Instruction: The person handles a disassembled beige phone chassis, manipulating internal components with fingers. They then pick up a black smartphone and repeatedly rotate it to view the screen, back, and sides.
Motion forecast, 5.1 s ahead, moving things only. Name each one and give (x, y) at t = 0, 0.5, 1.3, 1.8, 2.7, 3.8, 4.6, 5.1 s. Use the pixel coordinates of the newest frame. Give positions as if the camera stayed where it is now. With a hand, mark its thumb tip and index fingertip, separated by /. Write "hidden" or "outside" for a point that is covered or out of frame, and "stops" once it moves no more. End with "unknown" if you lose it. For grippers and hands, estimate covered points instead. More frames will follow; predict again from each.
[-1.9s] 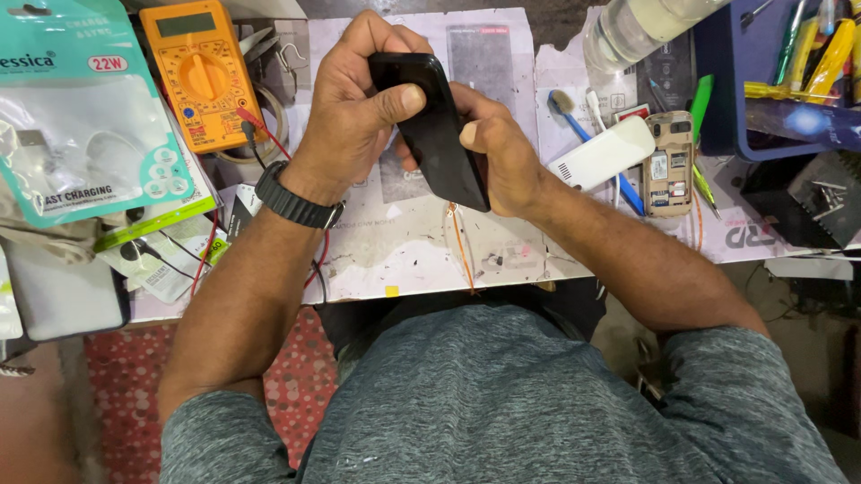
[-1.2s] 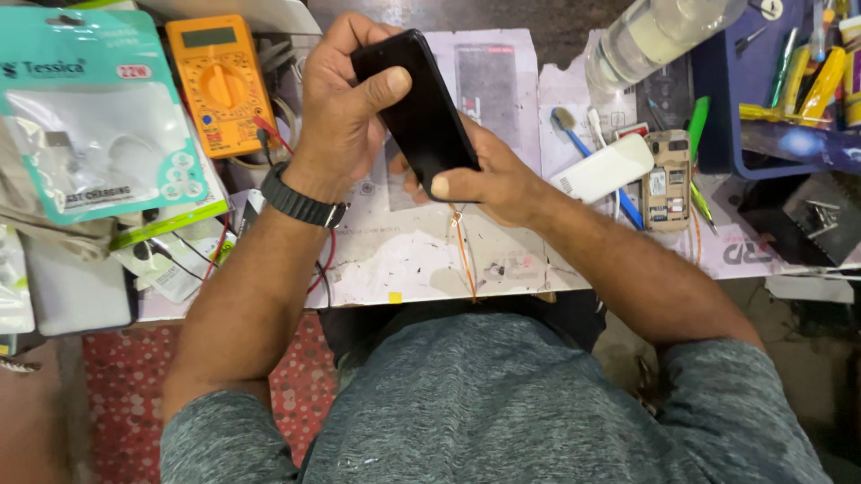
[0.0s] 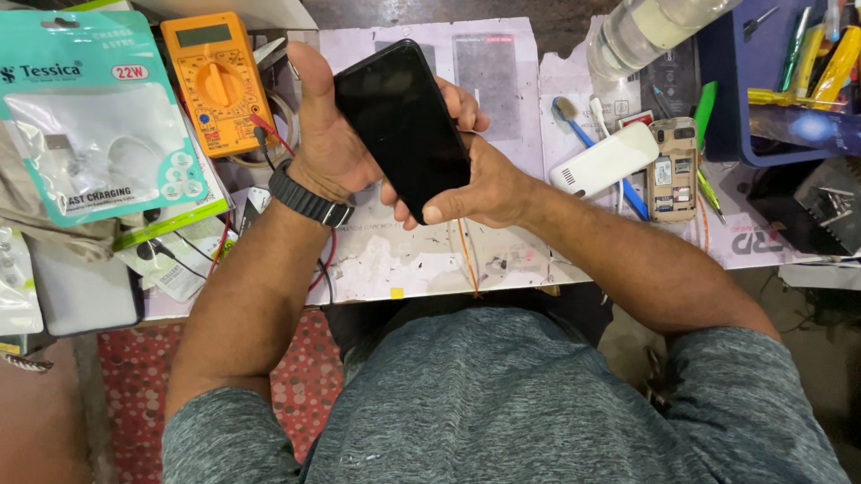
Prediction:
black smartphone: (404, 129) (410, 124) (430, 97) stops
left hand: (267, 54)/(444, 123) (274, 41)/(445, 105) (342, 25)/(410, 30) (343, 23)/(411, 35) stops
right hand: (427, 215)/(390, 170) (449, 184)/(391, 153) (529, 68)/(403, 109) (521, 64)/(403, 104) (524, 60)/(404, 101) stops

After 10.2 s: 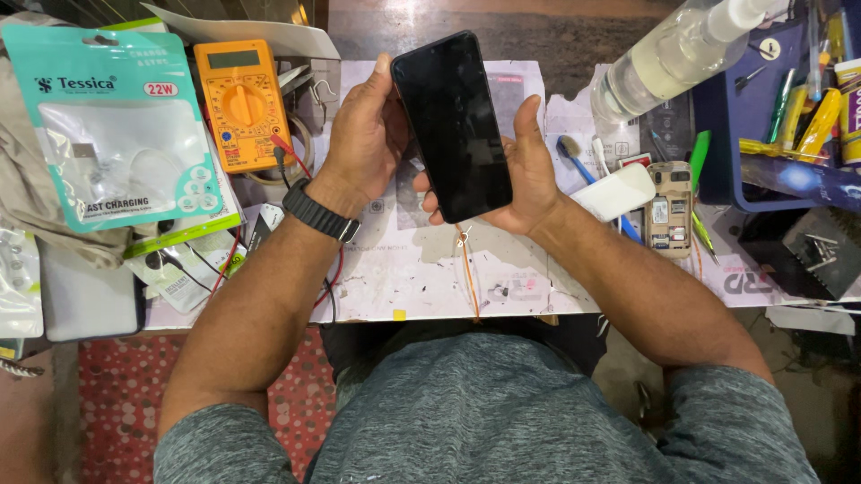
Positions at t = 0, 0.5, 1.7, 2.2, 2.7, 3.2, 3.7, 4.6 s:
black smartphone: (452, 126) (451, 126) (453, 129) (453, 128) (519, 78) (656, 52) (651, 55) (677, 54)
left hand: (379, 58)/(435, 78) (378, 59)/(437, 75) (381, 62)/(438, 80) (381, 62)/(437, 81) (373, 59)/(417, 83) (405, 79)/(431, 101) (353, 102)/(487, 94) (469, 145)/(455, 124)
right hand: (545, 101)/(424, 137) (543, 103)/(423, 138) (546, 107)/(426, 139) (544, 107)/(427, 142) (591, 79)/(484, 82) (659, 88)/(653, 30) (672, 87)/(614, 35) (575, 98)/(710, 47)

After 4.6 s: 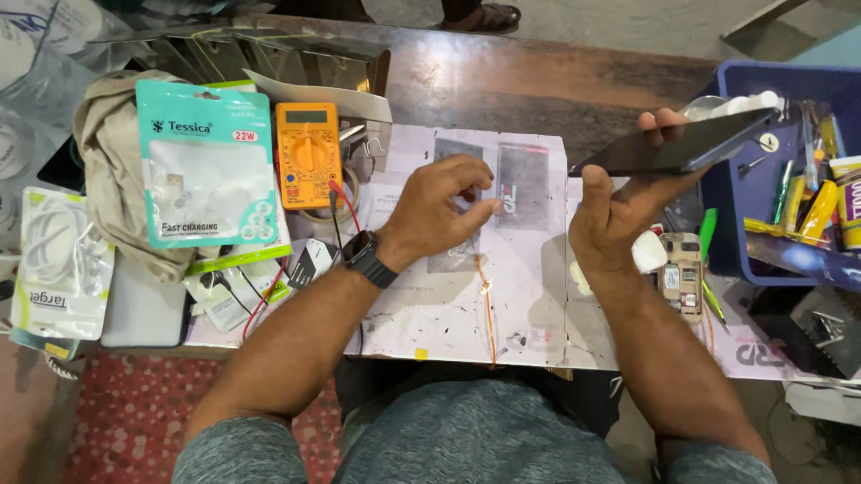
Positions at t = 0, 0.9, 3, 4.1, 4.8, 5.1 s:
black smartphone: (673, 145) (674, 150) (487, 241) (504, 266) stops
right hand: (588, 174)/(700, 142) (577, 176)/(703, 142) (487, 204)/(494, 176) (504, 207)/(504, 188) (590, 253)/(593, 236) (589, 274)/(588, 240)

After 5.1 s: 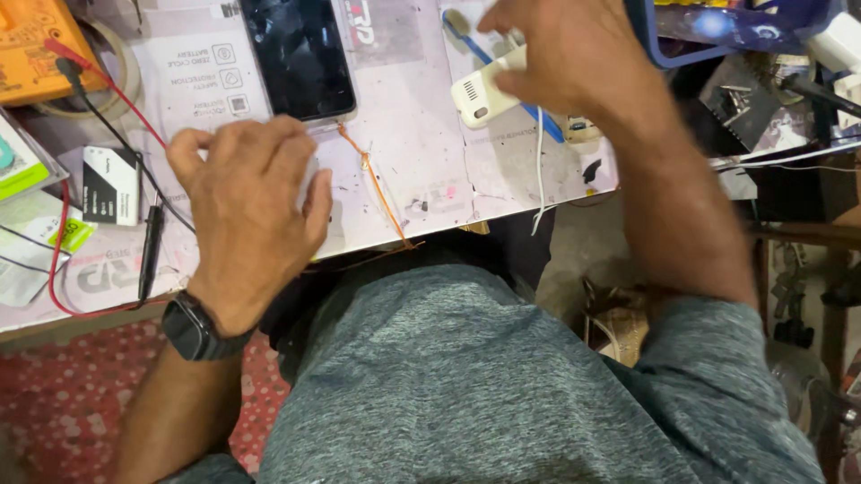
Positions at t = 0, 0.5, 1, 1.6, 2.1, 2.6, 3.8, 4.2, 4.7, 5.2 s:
black smartphone: (296, 34) (297, 37) outside (173, 13) outside outside outside outside outside outside
white phone back cover: (504, 83) (434, 96) (419, 108) (394, 126) stops
left hand: (326, 168)/(308, 148) (342, 21)/(283, 2) outside outside outside outside outside outside outside outside
right hand: (500, 78)/(493, 27) (447, 126)/(460, 55) (377, 74)/(389, 28) (347, 160)/(342, 141) (357, 108)/(380, 64) (310, 96)/(304, 81) (322, 97)/(311, 78) (321, 92)/(316, 73) (328, 95)/(323, 79) (335, 58)/(311, 17)

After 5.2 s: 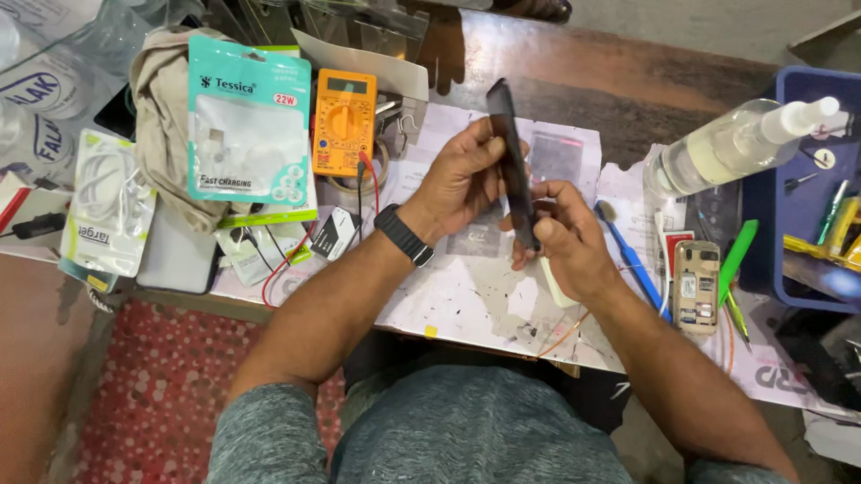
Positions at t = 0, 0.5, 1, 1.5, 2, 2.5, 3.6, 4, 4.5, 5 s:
black smartphone: (513, 164) (515, 156) (522, 154) (521, 162) (527, 163) (524, 166) (544, 174) (543, 180) (543, 183) (532, 171)
left hand: (496, 128)/(520, 122) (479, 145)/(509, 113) (480, 148)/(503, 133) (486, 143)/(500, 142) (480, 127)/(497, 134) (480, 134)/(482, 93) (495, 130)/(499, 94) (496, 132)/(504, 100) (502, 133)/(509, 98) (523, 156)/(528, 134)
right hand: (536, 225)/(527, 197) (545, 201)/(526, 201) (558, 189)/(540, 184) (564, 183)/(539, 188) (569, 176)/(542, 190) (569, 175)/(544, 193) (587, 172)/(562, 194) (586, 176)/(556, 199) (588, 176)/(556, 199) (559, 201)/(545, 185)

